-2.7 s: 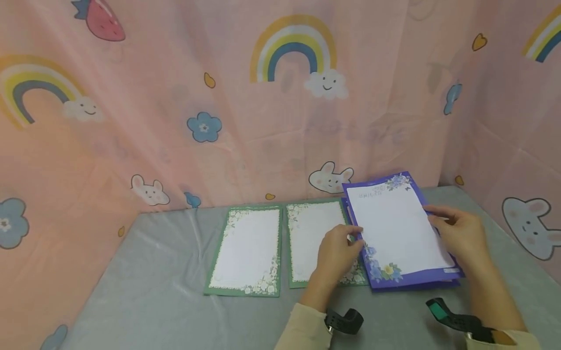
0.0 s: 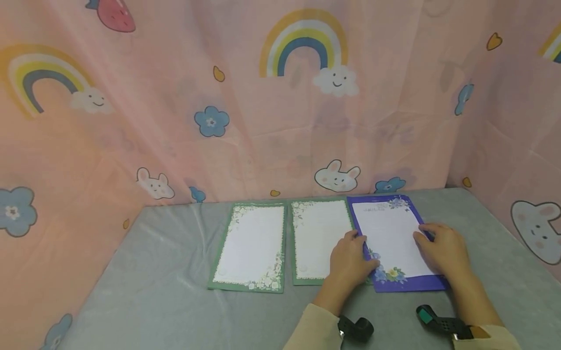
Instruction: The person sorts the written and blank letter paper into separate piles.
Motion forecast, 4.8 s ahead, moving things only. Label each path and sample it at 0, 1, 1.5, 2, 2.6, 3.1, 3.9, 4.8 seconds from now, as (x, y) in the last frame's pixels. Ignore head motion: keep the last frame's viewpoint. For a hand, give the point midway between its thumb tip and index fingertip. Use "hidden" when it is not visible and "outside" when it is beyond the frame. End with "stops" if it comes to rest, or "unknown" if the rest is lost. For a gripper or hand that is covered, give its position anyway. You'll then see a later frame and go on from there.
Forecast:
green-bordered blank letter paper: (327, 240) (327, 240) (327, 240) (327, 244) (327, 241) (313, 232) (260, 219) (254, 229)
left hand: (378, 247) (333, 232) (308, 235) (306, 238) (305, 235) (289, 224) (236, 212) (230, 218)
right hand: (424, 229) (362, 227) (358, 232) (360, 231) (360, 234) (351, 227) (301, 214) (293, 226)

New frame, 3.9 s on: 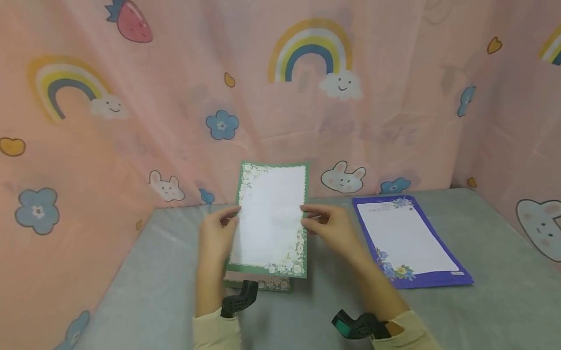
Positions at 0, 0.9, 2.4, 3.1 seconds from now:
green-bordered blank letter paper: (270, 219) (264, 229) (264, 247) (265, 248)
left hand: (247, 212) (241, 218) (245, 240) (244, 241)
right hand: (310, 213) (302, 226) (299, 246) (299, 244)

